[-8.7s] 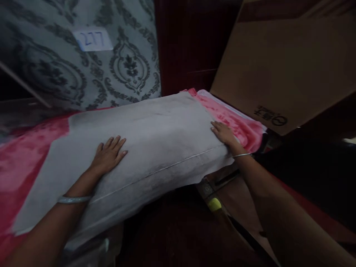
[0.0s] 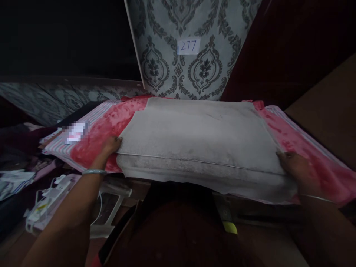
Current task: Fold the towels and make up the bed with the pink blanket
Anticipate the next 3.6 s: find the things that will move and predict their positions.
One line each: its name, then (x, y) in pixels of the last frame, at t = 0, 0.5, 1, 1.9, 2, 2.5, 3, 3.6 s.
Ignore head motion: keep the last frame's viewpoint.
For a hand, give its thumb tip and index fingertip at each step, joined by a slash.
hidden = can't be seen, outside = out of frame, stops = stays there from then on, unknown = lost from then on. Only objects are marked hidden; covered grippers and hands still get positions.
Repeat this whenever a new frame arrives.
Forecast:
left hand: (121, 137)/(119, 141) (115, 136)/(113, 138) (117, 144)/(115, 147) (178, 141)/(179, 131) (181, 143)/(181, 134) (178, 143)/(180, 133) (176, 143)/(179, 133) (185, 122)/(185, 116)

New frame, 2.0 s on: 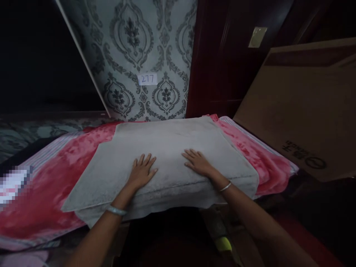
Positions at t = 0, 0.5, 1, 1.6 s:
left hand: (157, 168)/(156, 157) (154, 168)/(155, 157) (152, 168)/(154, 157) (158, 144)/(158, 138)
right hand: (185, 162)/(182, 153) (205, 146)/(206, 140) (198, 138)/(197, 133) (184, 141)/(183, 135)

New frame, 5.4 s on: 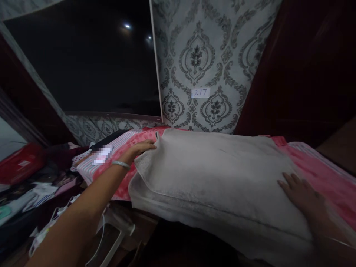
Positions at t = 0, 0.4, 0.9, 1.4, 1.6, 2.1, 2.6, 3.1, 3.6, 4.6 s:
grey towel: (214, 171) (221, 175) (223, 174) (215, 172) (213, 173) (215, 173) (214, 172) (217, 173) (214, 171) (218, 171)
left hand: (155, 148)/(156, 146) (202, 167)/(204, 163) (214, 170)/(216, 165) (176, 157)/(176, 155) (177, 162)/(176, 160) (177, 163)/(178, 159) (180, 164)/(180, 168) (180, 164)/(181, 168) (181, 165)/(181, 169) (184, 167)/(182, 172)
right hand: (281, 181)/(283, 173) (281, 178)/(283, 172) (280, 178)/(283, 172) (280, 176)/(283, 171) (238, 167)/(238, 159) (218, 163)/(215, 154) (221, 165)/(218, 156) (224, 165)/(222, 156) (225, 166)/(224, 158) (229, 173)/(233, 162)

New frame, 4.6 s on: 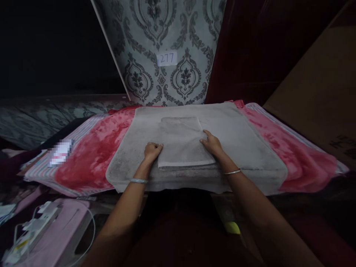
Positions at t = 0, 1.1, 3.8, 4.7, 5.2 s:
grey towel: (192, 141) (192, 144) (193, 148) (166, 138) (175, 144)
left hand: (161, 145)/(160, 150) (166, 136)/(164, 129) (168, 141)/(168, 131) (130, 146)/(129, 141) (148, 152)/(145, 142)

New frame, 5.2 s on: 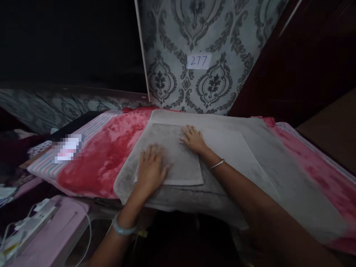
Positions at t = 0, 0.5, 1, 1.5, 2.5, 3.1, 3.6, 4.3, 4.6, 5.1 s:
grey towel: (195, 157) (199, 157) (201, 157) (201, 157) (202, 156) (202, 158) stops
left hand: (166, 165)/(163, 151) (179, 175)/(181, 162) (190, 183)/(194, 170) (189, 183)/(193, 182) (195, 136)/(195, 128) (198, 159)/(200, 148) (183, 174)/(184, 159) (174, 176)/(177, 168) (171, 172)/(175, 164) (195, 168)/(197, 156)
right hand: (182, 138)/(182, 129) (188, 153)/(187, 144) (204, 176)/(198, 164) (203, 171)/(194, 164) (188, 187)/(179, 174) (202, 181)/(194, 181) (182, 138)/(179, 130) (171, 147)/(168, 140) (176, 187)/(169, 171) (255, 178)/(248, 166)

